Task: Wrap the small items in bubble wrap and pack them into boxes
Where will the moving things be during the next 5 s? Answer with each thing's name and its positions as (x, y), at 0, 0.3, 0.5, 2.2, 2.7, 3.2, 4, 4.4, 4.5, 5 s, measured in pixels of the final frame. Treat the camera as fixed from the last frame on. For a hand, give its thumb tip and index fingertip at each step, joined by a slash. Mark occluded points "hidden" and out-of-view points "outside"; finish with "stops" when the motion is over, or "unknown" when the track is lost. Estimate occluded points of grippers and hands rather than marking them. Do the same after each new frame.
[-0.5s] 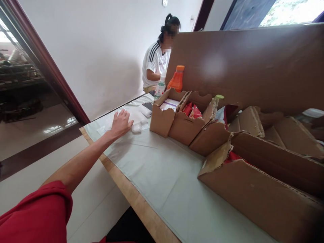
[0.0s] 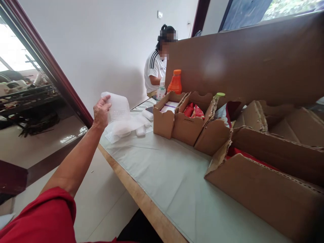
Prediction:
long bubble wrap strip: (116, 109) (140, 124) (178, 172) (147, 179) (151, 181) (154, 179) (129, 131) stops
short bubble wrap sheet: hidden hidden hidden (125, 125) (125, 125) (128, 123) (129, 149) (208, 241) outside outside
left hand: (112, 104)/(112, 97) (132, 124)/(135, 115) (170, 189)/(182, 185) (146, 165)/(147, 166) (139, 148)/(141, 144) (125, 120)/(127, 121) (128, 137)/(127, 140) (186, 205)/(185, 200) (196, 209)/(199, 205) outside/(219, 230)

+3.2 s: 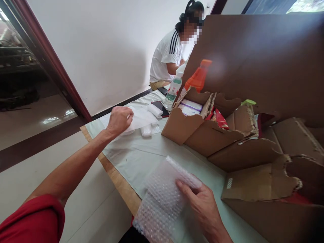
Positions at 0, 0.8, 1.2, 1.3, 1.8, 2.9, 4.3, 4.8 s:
long bubble wrap strip: (165, 199) (132, 129) stops
short bubble wrap sheet: (134, 119) (151, 179) outside outside outside outside outside outside
left hand: (131, 115)/(133, 117) (149, 157)/(146, 159) outside outside outside outside outside outside
right hand: (176, 179)/(175, 181) (183, 189)/(181, 140) outside outside outside outside outside outside

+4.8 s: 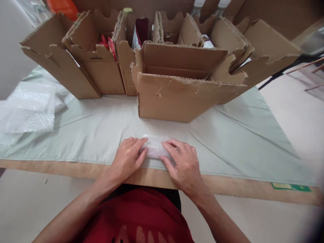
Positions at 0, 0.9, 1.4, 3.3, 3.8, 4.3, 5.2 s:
cardboard box with red snack packets: (182, 86) (182, 86) (184, 90) (231, 77) (178, 127) (290, 133) outside
short bubble wrap sheet: (156, 147) (167, 161) (184, 52) hidden (161, 146) hidden hidden
left hand: (144, 148)/(148, 141) (160, 163)/(166, 152) (143, 105)/(150, 102) (154, 117)/(152, 101) (154, 174)/(140, 145) (241, 229)/(271, 198) (226, 161)/(245, 140)
right hand: (162, 154)/(159, 146) (176, 159)/(173, 161) (202, 40)/(193, 44) (226, 123)/(229, 127) (211, 129)/(199, 119) outside/(312, 138) (289, 136)/(282, 129)

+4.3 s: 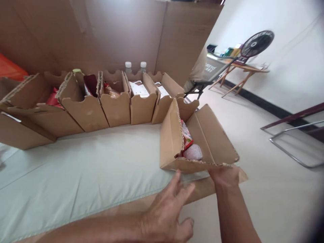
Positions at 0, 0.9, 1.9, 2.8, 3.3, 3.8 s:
cardboard box with red snack packets: (192, 138) (204, 119) (191, 103) (183, 95) stops
cardboard box with white carton: (166, 96) (166, 96) (166, 96) (163, 98) (187, 136) (201, 154)
left hand: (190, 231)/(198, 190) (175, 169)/(181, 147) (163, 196)/(163, 177) (161, 194)/(162, 178) (138, 164)/(140, 148) (158, 158)/(156, 135)
right hand: (221, 149)/(205, 138) (200, 138)/(199, 133) (187, 118)/(186, 114) (166, 106)/(164, 97) (202, 166)/(197, 159) (201, 181)/(207, 174)

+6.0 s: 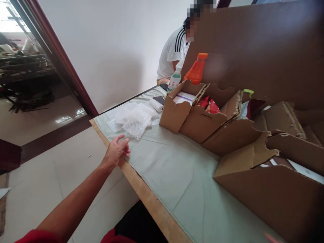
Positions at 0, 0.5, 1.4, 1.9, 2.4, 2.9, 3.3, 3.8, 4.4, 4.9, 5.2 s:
long bubble wrap strip: (137, 123) (143, 152) outside outside (192, 226) (186, 179) (189, 178) (186, 185) (185, 181) (185, 181) (184, 178)
left hand: (132, 137)/(128, 135) (142, 161)/(147, 151) unknown

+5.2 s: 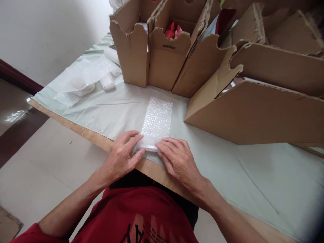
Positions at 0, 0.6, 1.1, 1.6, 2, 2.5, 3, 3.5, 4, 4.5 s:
cardboard box with white carton: (258, 100) (258, 100) (258, 100) (258, 100) (258, 100) (258, 100) (258, 100) (258, 100) (214, 141) (254, 164)
long bubble wrap strip: (156, 126) (161, 130) (162, 132) (167, 162) (220, 182) outside outside outside outside outside
left hand: (141, 148)/(145, 138) (149, 144)/(152, 133) (148, 134)/(147, 124) (165, 160)/(157, 131) (188, 169)/(191, 137) (185, 156)/(197, 151) (184, 157)/(193, 155) (215, 125)/(205, 93) (180, 151)/(170, 130) (199, 164)/(191, 145)
right hand: (160, 151)/(153, 147) (164, 150)/(159, 143) (166, 145)/(161, 139) (179, 168)/(181, 142) (239, 188)/(240, 182) outside outside outside (297, 191)/(282, 171) outside

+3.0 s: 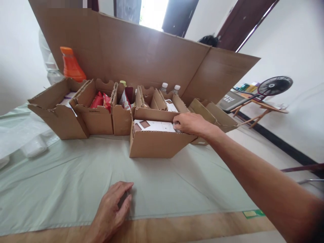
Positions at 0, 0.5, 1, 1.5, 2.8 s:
cardboard box with white carton: (159, 134) (159, 134) (139, 168) (162, 174) (212, 152)
long bubble wrap strip: (177, 126) (181, 129) (178, 158) (201, 171) (226, 167)
left hand: (129, 194)/(135, 187) (137, 157)/(125, 136) (118, 193)/(108, 175) (135, 196)/(128, 180) (189, 185)/(189, 158)
right hand: (177, 126)/(177, 128) (188, 144)/(190, 130) (177, 183)/(173, 172) (202, 198)/(199, 182) (206, 174)/(209, 176)

